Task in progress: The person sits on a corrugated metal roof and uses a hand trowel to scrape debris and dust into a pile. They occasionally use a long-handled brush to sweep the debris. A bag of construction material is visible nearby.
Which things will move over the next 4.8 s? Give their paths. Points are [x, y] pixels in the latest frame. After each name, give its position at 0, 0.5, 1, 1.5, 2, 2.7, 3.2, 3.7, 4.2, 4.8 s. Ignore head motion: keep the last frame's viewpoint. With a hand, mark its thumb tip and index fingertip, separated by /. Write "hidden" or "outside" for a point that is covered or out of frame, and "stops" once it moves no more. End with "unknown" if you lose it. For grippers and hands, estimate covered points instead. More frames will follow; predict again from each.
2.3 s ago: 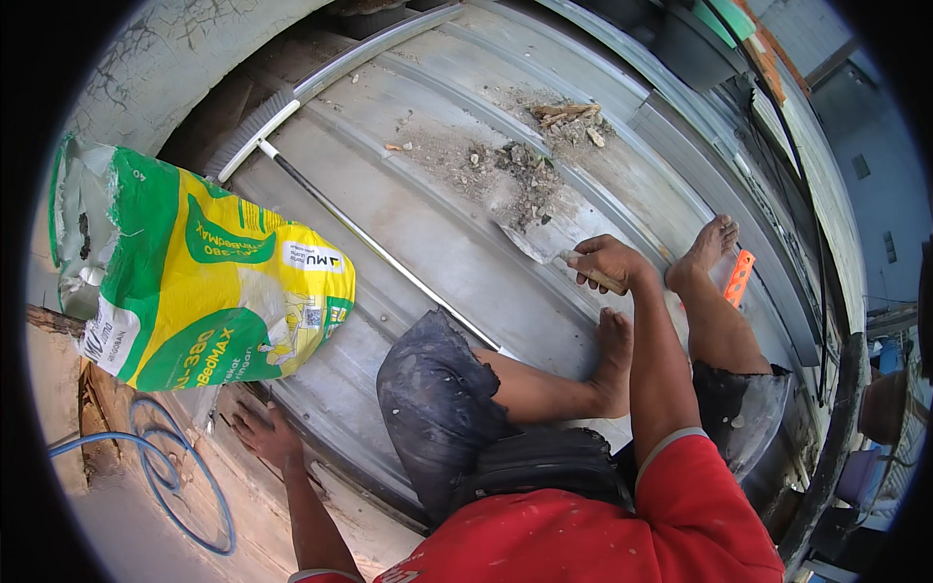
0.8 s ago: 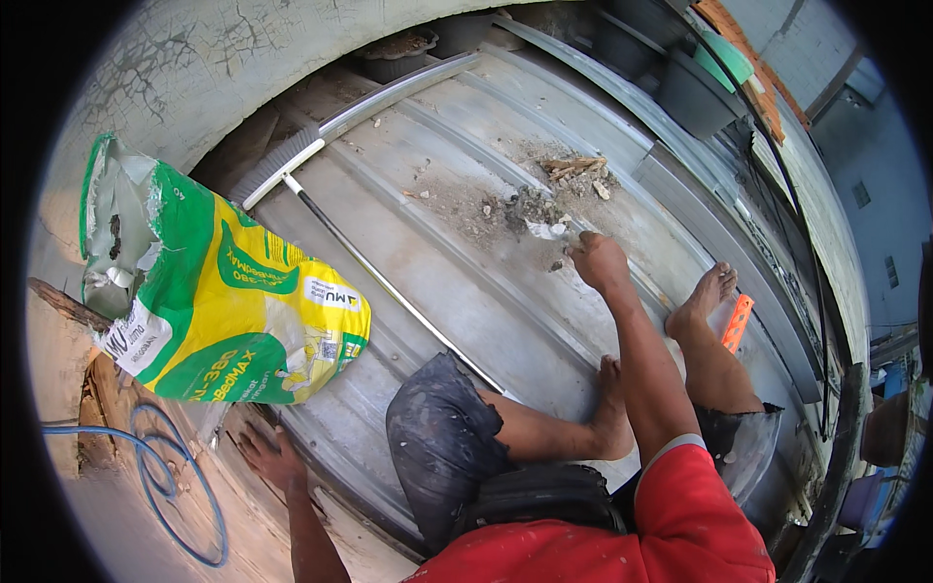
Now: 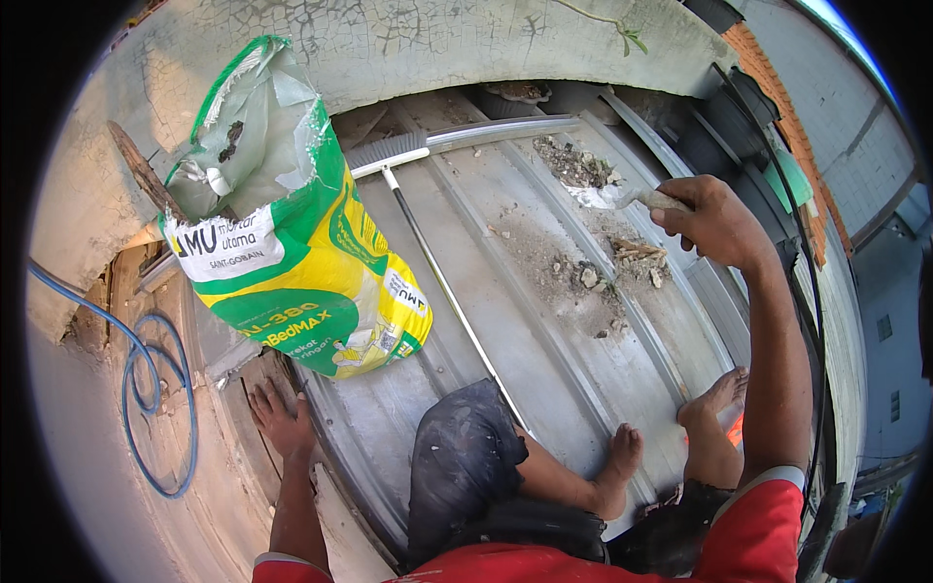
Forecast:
hand trowel with wooden handle: [615, 197] [388, 40] [301, 127] [551, 300] [533, 329] [410, 351] [418, 359] [459, 348] [583, 408] [580, 407]
long-handled brush with white head: [437, 274] [437, 274] [437, 274] [437, 274] [437, 274] [429, 255] [477, 229] [614, 223] [596, 240] [583, 241]
left hand: [299, 398]/[264, 379] [305, 397]/[268, 380] [306, 398]/[269, 379] [298, 395]/[263, 377] [296, 392]/[266, 374] [452, 402]/[437, 380] [459, 413]/[445, 390] [496, 407]/[487, 385] [563, 448]/[568, 439] [565, 442]/[570, 436]
right hand: [655, 215]/[661, 205] [428, 36]/[454, 33] [337, 98]/[345, 153] [567, 302]/[565, 317] [535, 355]/[536, 353] [451, 343]/[463, 337] [506, 296]/[513, 291] [687, 328]/[695, 329] [654, 241]/[665, 247] [641, 206]/[654, 197]

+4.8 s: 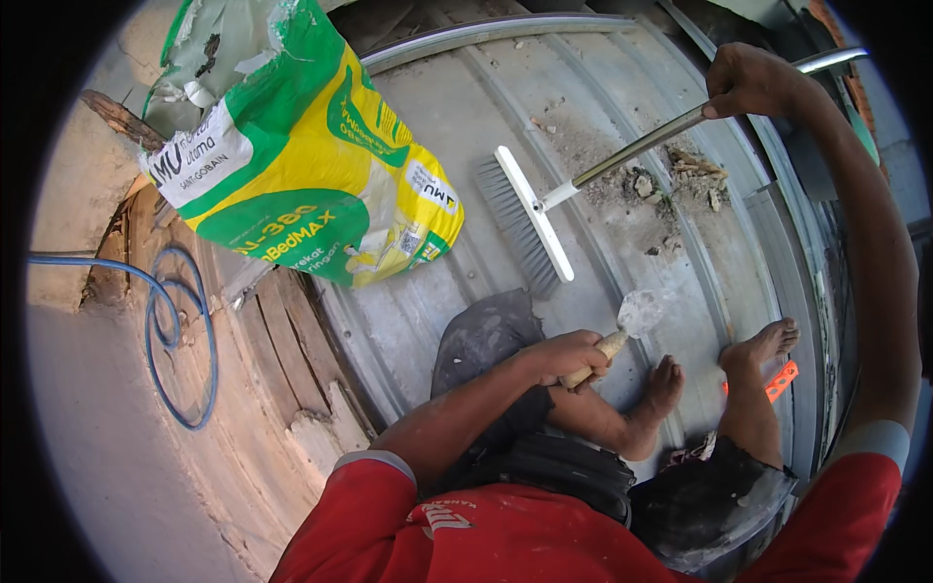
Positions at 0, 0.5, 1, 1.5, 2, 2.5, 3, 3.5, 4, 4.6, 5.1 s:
long-handled brush with white head: [641, 143] [622, 139] [619, 126] [659, 124] [700, 131] [650, 141] [639, 135] [570, 105] [624, 114] [679, 119] [640, 157]
right hand: [714, 112]/[728, 107] [675, 104]/[698, 101] [664, 95]/[689, 93] [708, 89]/[732, 78] [770, 96]/[790, 82] [700, 101]/[718, 80] [704, 87]/[717, 68] [629, 56]/[654, 38] [674, 81]/[703, 68] [742, 81]/[751, 56] [696, 113]/[705, 85]

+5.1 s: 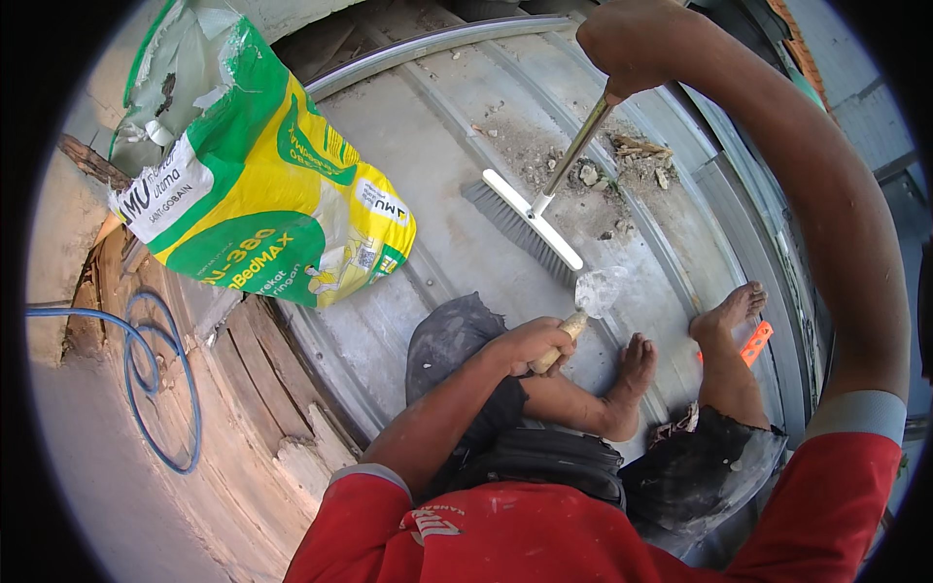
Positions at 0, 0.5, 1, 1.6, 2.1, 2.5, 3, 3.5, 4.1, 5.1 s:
long-handled brush with white head: [577, 146] [557, 131] [575, 79] [618, 93] [605, 104] [566, 98] [582, 103] [592, 108] [558, 82] [600, 77]
right hand: [621, 93]/[628, 66] [584, 61]/[582, 53] [625, 33]/[639, 9] [640, 82]/[675, 93] [606, 129]/[610, 128] [558, 118]/[562, 117] [575, 128]/[580, 129] [584, 133]/[591, 136] [561, 103]/[557, 100] [608, 100]/[603, 98]

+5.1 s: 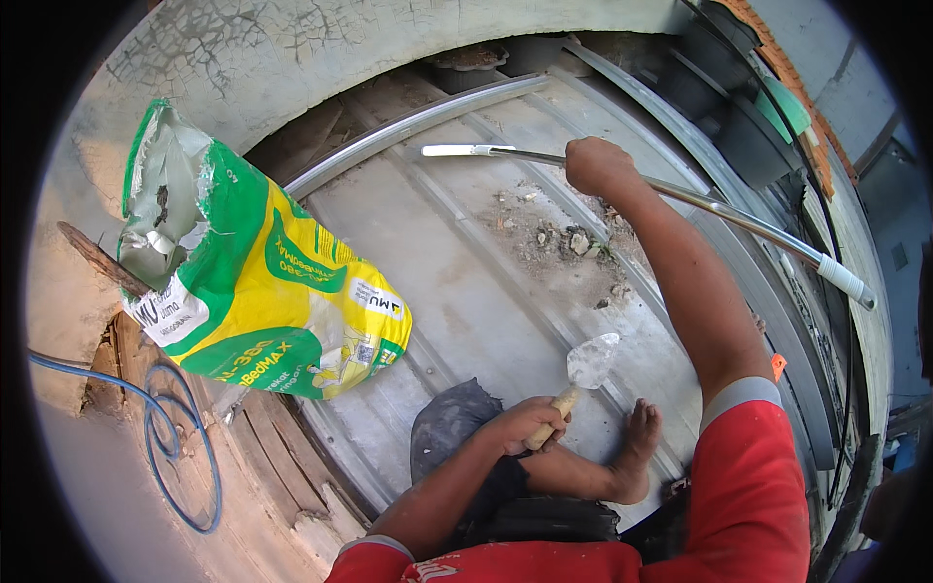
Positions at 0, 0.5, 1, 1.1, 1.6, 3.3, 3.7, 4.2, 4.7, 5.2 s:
hand trowel with wooden handle: [574, 385] [577, 389] [576, 390] [576, 390] [578, 380] [589, 367] stops
long-handled brush with white head: [557, 160] [581, 167] [626, 218] [652, 227] [736, 270] [798, 324] stops
left hand: [562, 422]/[568, 418] [564, 423]/[569, 418] [565, 424]/[570, 419] [565, 424]/[570, 418] [565, 420]/[559, 413] [507, 75]/[517, 85] [703, 160]/[686, 165] [645, 239]/[630, 253] [644, 257]/[656, 272] [543, 176]/[569, 200]
right hand: [584, 167]/[580, 165] [614, 172]/[607, 166] [684, 210]/[673, 211] [712, 218]/[699, 214] [771, 311]/[771, 293] [724, 295]/[743, 258] [651, 235]/[677, 155] [658, 285]/[654, 272] [692, 255]/[672, 275] [708, 210]/[697, 221]

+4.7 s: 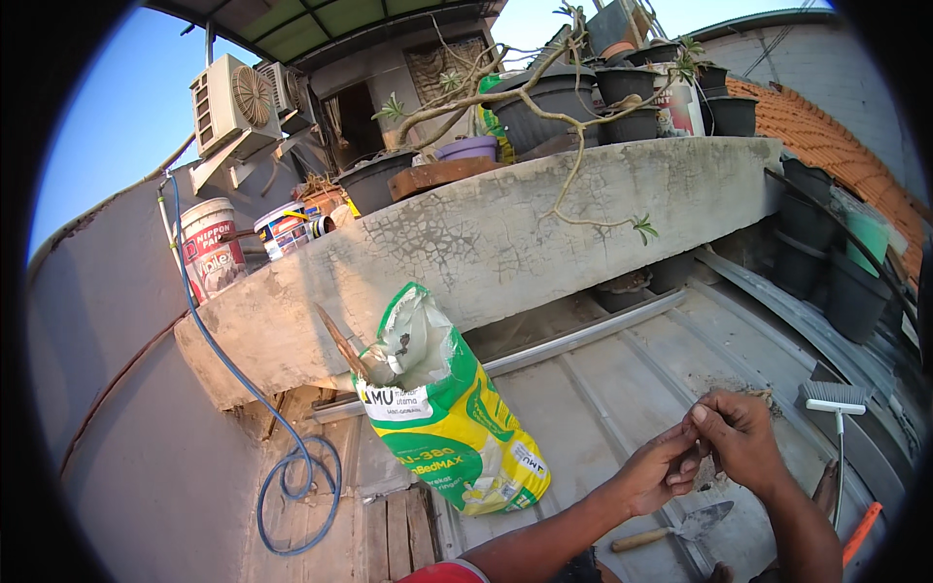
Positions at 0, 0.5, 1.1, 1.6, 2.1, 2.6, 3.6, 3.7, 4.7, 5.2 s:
hand trowel with wooden handle: [675, 529] [675, 529] [675, 529] [675, 529] [675, 529] [675, 529] [675, 529] [675, 529] [678, 514] [691, 456]
left hand: [692, 425]/[702, 435] [625, 379]/[640, 391] [666, 374]/[677, 393] [653, 370]/[661, 389] [661, 403]/[667, 418] [409, 361]/[403, 361] [418, 375]/[414, 374] [416, 366]/[410, 365] [661, 545]/[653, 532] [598, 515]/[600, 498]
right hand: [697, 412]/[692, 428] [721, 384]/[718, 394] [657, 471]/[658, 424] [687, 428]/[684, 428] [705, 418]/[707, 411] [697, 435]/[699, 426] [694, 442]/[695, 435] [697, 438]/[698, 431] [682, 525]/[700, 539] [693, 463]/[704, 461]

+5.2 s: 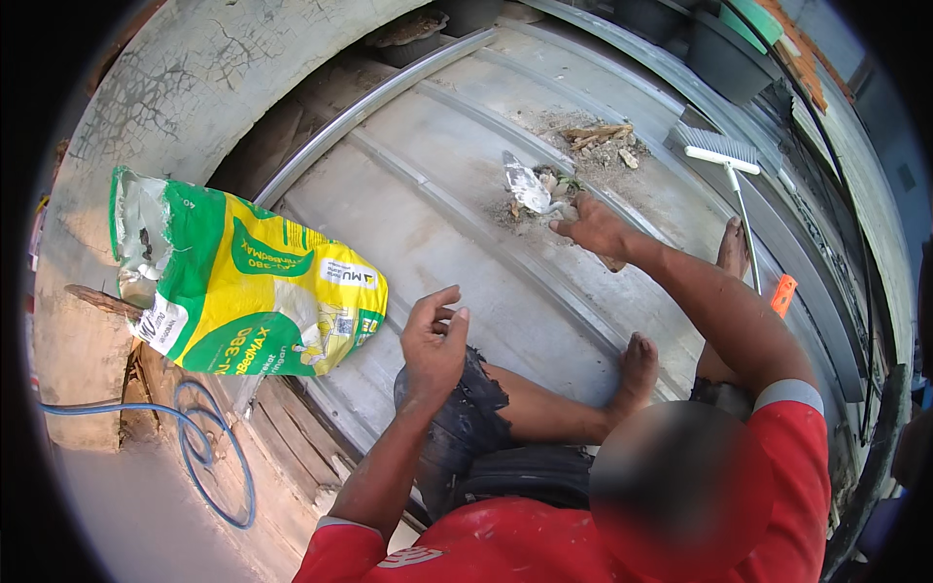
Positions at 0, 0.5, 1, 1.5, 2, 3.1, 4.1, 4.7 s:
hand trowel with wooden handle: [551, 208] [524, 240] [526, 230] [550, 216] [567, 197] [529, 152] [113, 169] [119, 254]
left hand: [460, 316]/[453, 292] [358, 423]/[324, 400] [359, 425]/[328, 402] [359, 426]/[330, 402] [360, 426]/[330, 403] [364, 424]/[333, 402] stops
right hand: [557, 217]/[570, 212] [529, 248]/[541, 250] [529, 246]/[545, 241] [562, 227]/[569, 226] [581, 216]/[586, 214] [555, 177]/[563, 154] [166, 129]/[191, 69] [139, 210]/[176, 214]

